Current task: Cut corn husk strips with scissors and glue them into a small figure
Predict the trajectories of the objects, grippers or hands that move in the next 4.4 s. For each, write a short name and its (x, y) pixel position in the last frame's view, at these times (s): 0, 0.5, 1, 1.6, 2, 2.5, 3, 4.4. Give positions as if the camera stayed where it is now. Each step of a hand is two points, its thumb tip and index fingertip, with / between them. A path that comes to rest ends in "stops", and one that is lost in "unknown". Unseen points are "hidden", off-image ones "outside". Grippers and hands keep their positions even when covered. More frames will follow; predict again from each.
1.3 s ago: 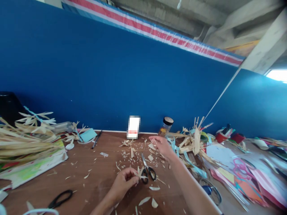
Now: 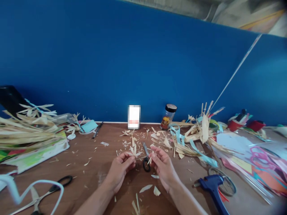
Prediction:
small corn husk flower figure: (135, 153) (136, 154) (136, 154) (139, 155) (139, 155) (140, 156) (141, 156) (137, 154)
thin corn husk strip: (150, 160) (146, 161) (142, 158) hidden hidden hidden hidden hidden
left hand: (134, 157)/(133, 157) (137, 158)/(135, 160) (137, 158)/(135, 160) (138, 159)/(137, 158) (139, 160)/(138, 161) (140, 161)/(139, 163) (140, 162)/(140, 163) (136, 158)/(137, 155)
right hand: (152, 154)/(152, 149) (150, 155)/(149, 157) (148, 158)/(146, 155) (140, 162)/(141, 164) (140, 162)/(141, 164) (141, 161)/(148, 163) (141, 161)/(148, 162) (134, 172)/(139, 163)

